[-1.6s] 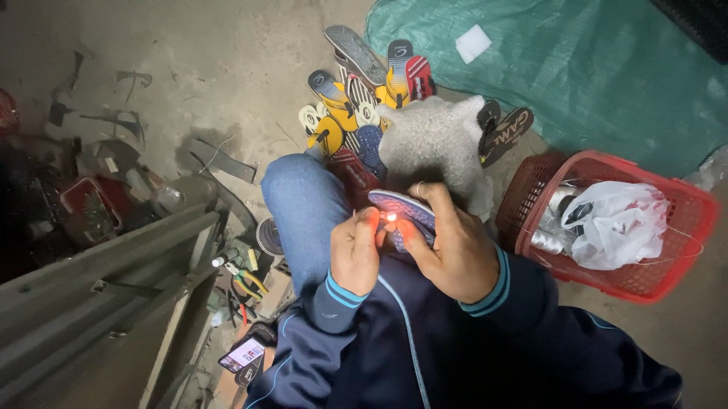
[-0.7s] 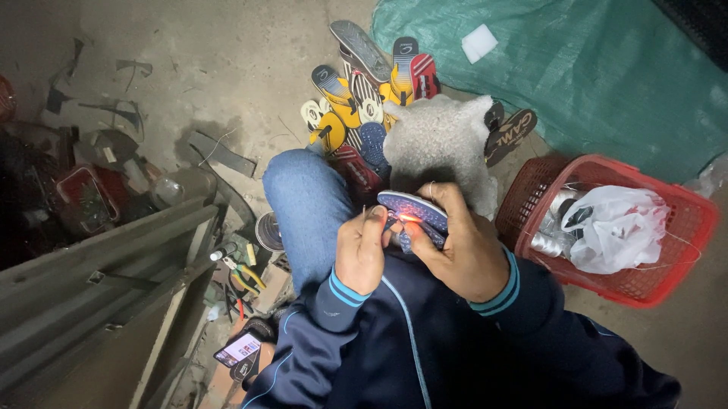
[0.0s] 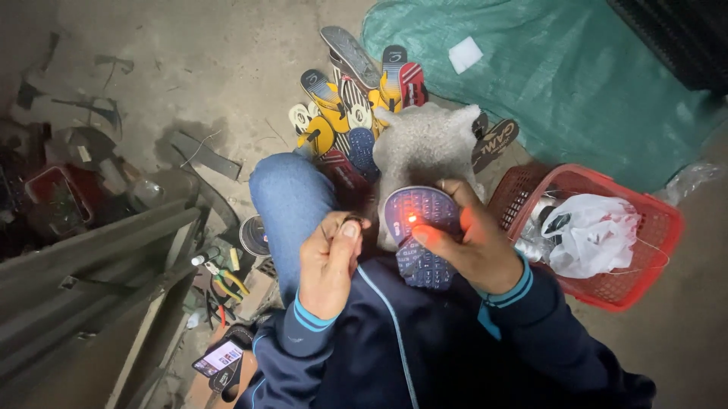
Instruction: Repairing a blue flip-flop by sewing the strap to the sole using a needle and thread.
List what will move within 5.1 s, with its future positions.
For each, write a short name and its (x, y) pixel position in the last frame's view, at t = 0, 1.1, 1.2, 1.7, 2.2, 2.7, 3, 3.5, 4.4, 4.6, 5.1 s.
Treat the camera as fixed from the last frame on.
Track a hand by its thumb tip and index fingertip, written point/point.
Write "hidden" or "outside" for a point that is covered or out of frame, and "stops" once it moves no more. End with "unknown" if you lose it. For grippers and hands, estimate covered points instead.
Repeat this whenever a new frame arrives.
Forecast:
blue flip-flop: (421, 236) (407, 235) (407, 237) (414, 224) (409, 222) (405, 205) (401, 189) (386, 199) (420, 180) (406, 175) (391, 182)
blue lighter: (356, 225) (388, 240) (389, 249) (335, 258) (343, 274) (311, 256) (353, 258) (324, 254) (382, 218) (398, 208) (397, 208)
wooden-handled sewing awl: hidden (356, 286) (352, 302) hidden hidden hidden hidden hidden hidden hidden (358, 207)
left hand: (350, 220)/(367, 232) (405, 246)/(378, 241) (404, 266)/(375, 257) (330, 246)/(332, 239) (371, 279)/(368, 279) (342, 247)/(334, 229) (378, 242)/(346, 216) (347, 245)/(354, 243) (384, 227)/(394, 204) (395, 200)/(404, 230) (393, 193)/(394, 231)
right hand: (421, 232)/(429, 191) (404, 236)/(410, 204) (406, 238)/(412, 204) (452, 219)/(451, 194) (438, 222)/(449, 207) (453, 193)/(448, 201) (451, 190)/(443, 167) (446, 213)/(440, 204) (464, 204)/(457, 198) (450, 204)/(444, 196) (425, 221)/(419, 212)

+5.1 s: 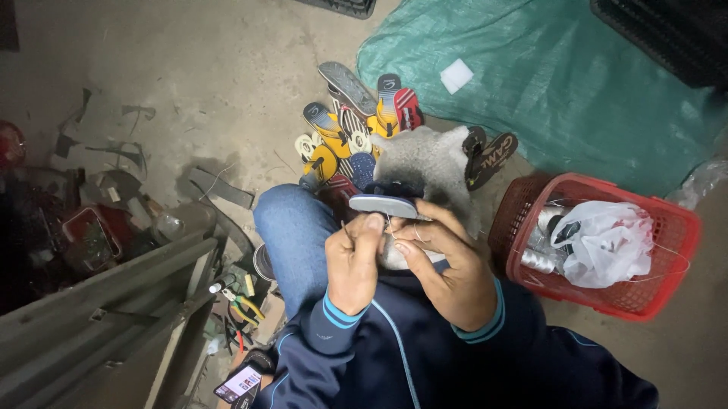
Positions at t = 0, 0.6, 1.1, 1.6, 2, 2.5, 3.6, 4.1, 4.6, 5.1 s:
blue flip-flop: (387, 203) (388, 210) (395, 206) (381, 221) (357, 239) (383, 227) (542, 38) stops
blue flip-flop: (361, 169) (361, 169) (361, 169) (361, 169) (361, 169) (361, 169) hidden hidden (423, 95) (358, 184)
blue lighter: (383, 231) (381, 230) (381, 233) (322, 249) (275, 272) (274, 270) (215, 272) (202, 258) (251, 316) (276, 305)
wooden-handled sewing awl: (346, 232) hidden hidden hidden hidden (297, 294) (251, 307) (246, 298) hidden hidden
left hand: (378, 217)/(382, 253) (370, 218)/(384, 253) (366, 220)/(385, 250) (341, 252)/(306, 199) (302, 264)/(297, 226) (263, 262)/(285, 224) (198, 291)/(234, 267) (197, 283)/(242, 256) (253, 312)/(255, 308) (286, 312)/(287, 310)
right hand: (404, 242)/(399, 234) (402, 251)/(397, 241) (408, 250)/(405, 249) (393, 257)/(391, 248) (410, 243)/(400, 247) (431, 220)/(441, 258) (421, 151)/(421, 147) (467, 135)/(468, 141) (461, 128)/(465, 127) (395, 234)/(390, 230)

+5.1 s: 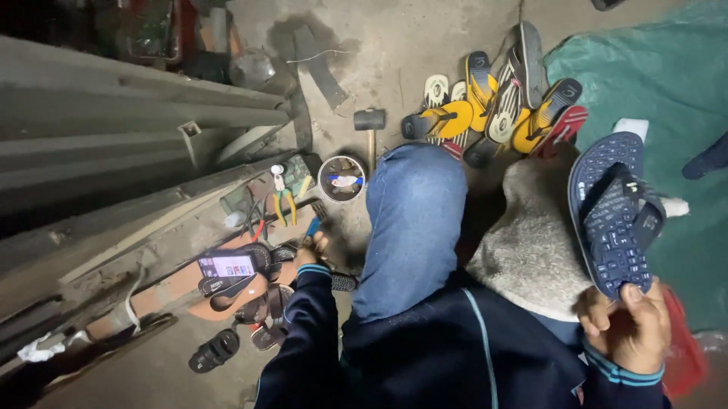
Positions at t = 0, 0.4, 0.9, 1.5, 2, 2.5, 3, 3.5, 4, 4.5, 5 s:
blue flip-flop: (614, 214) (618, 248) (581, 247) (583, 255) (593, 261) (598, 263) (560, 272) (542, 265) (551, 272) (525, 266) (516, 264)
wooden-handled sewing awl: hidden hidden (333, 274) (493, 249) (619, 289) (597, 296) (507, 294) (472, 286) (530, 289) (507, 273) (471, 241)
left hand: (311, 235)/(313, 234) (321, 237)/(327, 241) (330, 228)/(335, 232) (498, 260)/(496, 215) (610, 305)/(627, 283) (584, 301)/(618, 288) (519, 297)/(531, 280) (489, 286)/(494, 267) (537, 290)/(555, 273) (522, 275)/(534, 264) (490, 252)/(496, 244)
right hand: (628, 291)/(614, 281) (636, 329)/(636, 308) (649, 299)/(622, 295) (626, 285)/(617, 306) (641, 294)/(628, 279) (638, 298)/(623, 284) (560, 319)/(609, 303) (529, 316)/(577, 291) (545, 307)/(571, 282) (494, 313)/(559, 276) (469, 312)/(543, 275)

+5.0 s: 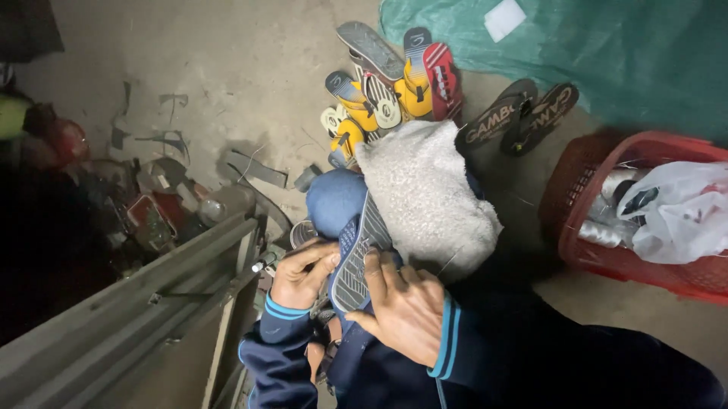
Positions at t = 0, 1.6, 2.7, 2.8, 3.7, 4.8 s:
blue flip-flop: (359, 256) (326, 258) (326, 258) (326, 258) (351, 246) (353, 246)
wooden-handled sewing awl: (316, 261) (293, 274) (314, 265) (309, 263) (332, 245) (254, 286)
left hand: (338, 259)/(344, 248) (374, 324)/(373, 303) (283, 317)/(283, 301) (275, 303)/(275, 288) (334, 243)/(341, 246) (265, 287)/(269, 297)
right hand: (342, 318)/(375, 255) (450, 269)/(431, 232) (476, 223)/(472, 226) (438, 243)/(434, 234) (372, 235)/(362, 219) (385, 243)/(372, 234)

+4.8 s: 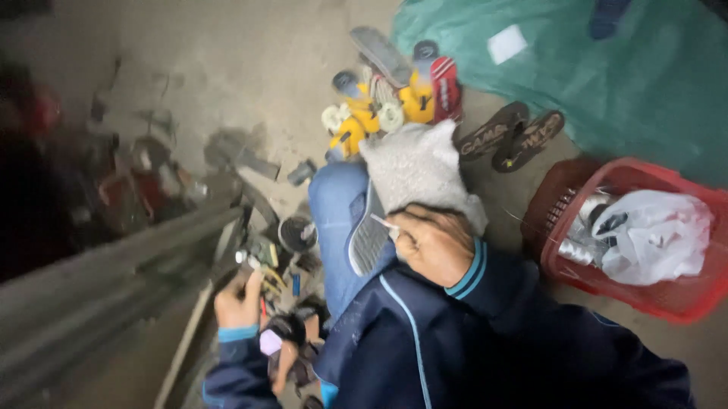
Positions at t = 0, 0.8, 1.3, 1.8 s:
blue flip-flop: (369, 233) (378, 237) (416, 219) (417, 219)
wooden-handled sewing awl: (245, 276) (355, 258) (377, 230) (398, 224)
white thread: (383, 223) (380, 231) (427, 218) (457, 203)
left hand: (262, 275)/(264, 287) (360, 255)/(367, 255) (377, 243)/(382, 234) (409, 224)/(401, 229)
right hand: (400, 233)/(387, 223) (426, 282)/(413, 222) (456, 233)/(446, 200) (454, 236)/(445, 195)

